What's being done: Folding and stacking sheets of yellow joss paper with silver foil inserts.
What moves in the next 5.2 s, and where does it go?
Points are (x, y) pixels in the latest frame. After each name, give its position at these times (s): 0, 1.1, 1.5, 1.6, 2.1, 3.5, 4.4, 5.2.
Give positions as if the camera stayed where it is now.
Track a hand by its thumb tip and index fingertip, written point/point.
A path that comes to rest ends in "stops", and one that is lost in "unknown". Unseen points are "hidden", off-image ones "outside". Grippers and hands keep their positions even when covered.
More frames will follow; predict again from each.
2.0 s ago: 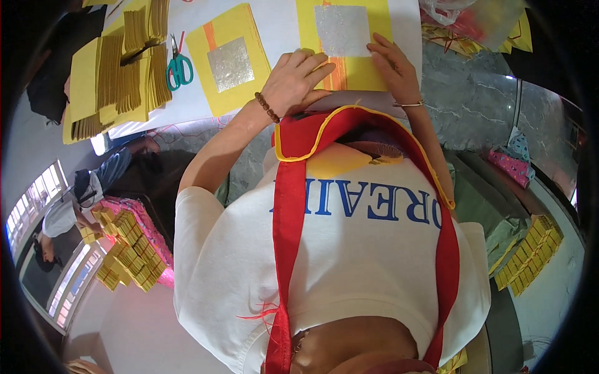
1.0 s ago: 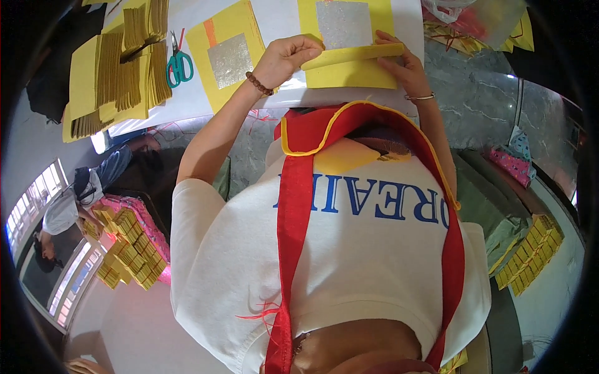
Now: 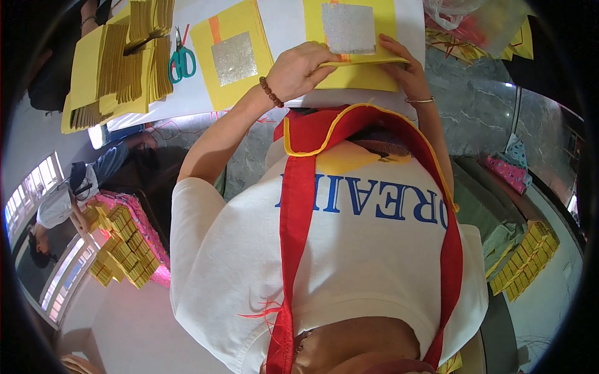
yellow joss paper bunch with silver foil: (352, 34) (352, 33) (351, 33) (352, 33) (352, 34) (349, 48) (348, 42) (348, 41)
left hand: (335, 70)/(337, 59) (342, 74)/(353, 59) (330, 91)/(353, 67) (331, 91)/(353, 67) (330, 63)/(331, 57) (317, 75)/(322, 63) (316, 46)/(310, 50) (359, 60)/(364, 38)
right hand: (382, 65)/(380, 43) (382, 64)/(380, 43) (380, 62)/(380, 39) (380, 62)/(381, 40) (390, 54)/(384, 37) (377, 78)/(379, 70) (373, 54)/(376, 38) (372, 55)/(377, 38)

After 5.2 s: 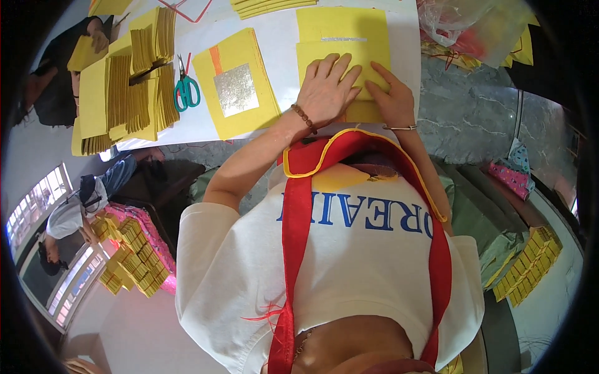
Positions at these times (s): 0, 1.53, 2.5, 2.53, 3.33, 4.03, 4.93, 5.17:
yellow joss paper bunch with silver foil: (344, 69) outside outside outside outside hidden hidden hidden
left hand: (355, 89)/(359, 68) (291, 21)/outside outside outside (284, 20)/outside (324, 111)/(325, 103) (320, 95)/(320, 96) (320, 93)/(320, 94)
right hand: (368, 83)/(372, 65) (388, 108)/(394, 80) (373, 110)/(382, 85) (373, 110)/(382, 85) (374, 97)/(378, 76) (400, 81)/(378, 77) (403, 82)/(378, 75) (397, 84)/(379, 75)

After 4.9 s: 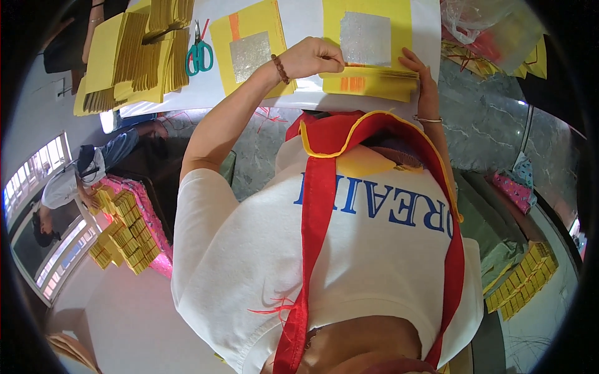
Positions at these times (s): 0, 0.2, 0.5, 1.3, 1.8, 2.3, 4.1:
yellow joss paper bunch with silver foil: (367, 40) (367, 39) (368, 38) (366, 48) (367, 44) (367, 44) outside
left hand: (340, 68)/(339, 70) (339, 66)/(339, 69) (340, 74)/(345, 64) (331, 75)/(334, 66) (335, 46)/(330, 52) (331, 38)/(325, 38) outside
right hand: (424, 66)/(399, 58) (418, 68)/(400, 58) (399, 77)/(398, 63) (393, 93)/(392, 75) (393, 57)/(402, 39) (392, 53)/(400, 37) (436, 92)/(437, 80)

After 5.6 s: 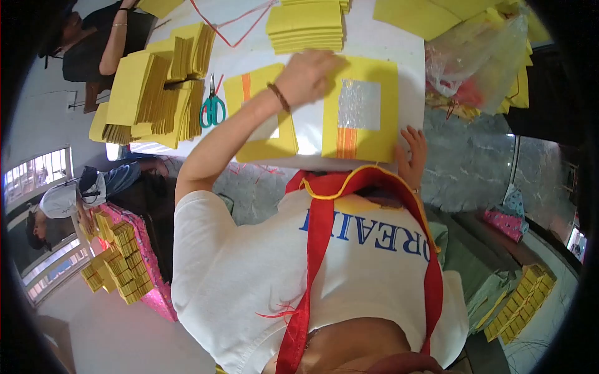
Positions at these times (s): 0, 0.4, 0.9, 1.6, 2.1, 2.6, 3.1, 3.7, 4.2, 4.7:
yellow joss paper bunch with silver foil: (360, 107) (360, 107) (360, 106) (360, 101) (361, 99) (358, 125) (359, 114) stops
left hand: (327, 79)/(343, 62) (338, 157)/(348, 137) (339, 147)/(341, 141) (339, 135)/(335, 136) (328, 127)/(342, 113) (322, 151)/(335, 141) (331, 115)/(327, 120) (323, 101)/(315, 93) (363, 140)/(367, 117) (357, 146)/(366, 120)
right hand: (399, 144)/(405, 130) (385, 137)/(383, 130) (394, 129)/(386, 126) (399, 135)/(389, 125) (387, 135)/(389, 121) (381, 164)/(378, 148) (384, 125)/(386, 113) (381, 122)/(385, 109) (380, 127)/(387, 112) (359, 161)/(369, 132)

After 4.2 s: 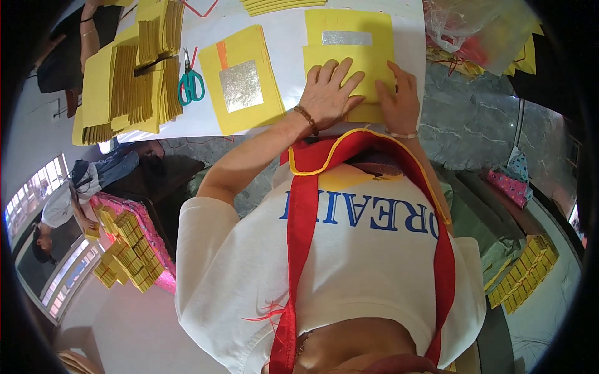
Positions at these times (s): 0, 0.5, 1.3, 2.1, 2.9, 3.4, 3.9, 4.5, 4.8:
yellow joss paper bunch with silver foil: (348, 73) (351, 72) outside outside hidden hidden hidden hidden hidden
left hand: (359, 99)/(361, 75) (352, 107)/(361, 78) outside (288, 2)/outside (331, 116)/(343, 92) (330, 103)/(329, 99) (327, 98)/(329, 97) stops
right hand: (377, 85)/(384, 68) (356, 122)/(365, 90) (402, 97)/(393, 86) (397, 98)/(402, 82) (384, 97)/(383, 84) (404, 90)/(385, 83) (405, 89)/(386, 82) (411, 93)/(387, 81) (385, 103)/(384, 86)

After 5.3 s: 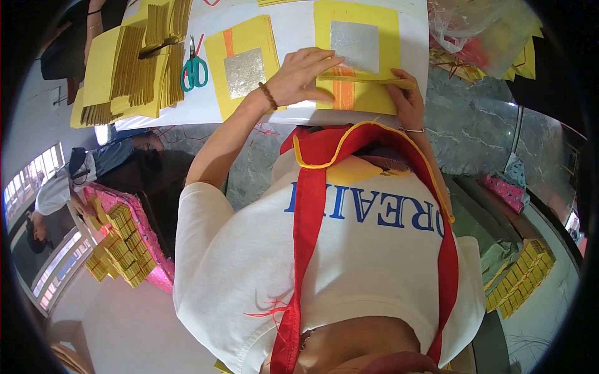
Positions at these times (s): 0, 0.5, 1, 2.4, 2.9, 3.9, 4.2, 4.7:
yellow joss paper bunch with silver foil: (358, 47) (356, 76) (358, 67) (358, 62) (360, 64) outside outside outside
left hand: (326, 97)/(340, 64) (319, 97)/(331, 86) (326, 66)/(321, 69) (359, 84)/(364, 50) (355, 105)/(385, 81) (306, 10)/outside outside outside
right hand: (388, 93)/(391, 76) (384, 118)/(384, 98) (385, 81)/(390, 62) (365, 93)/(371, 69) (369, 97)/(374, 72) (415, 112)/(421, 101) (408, 117)/(415, 105) (407, 118)/(410, 106)

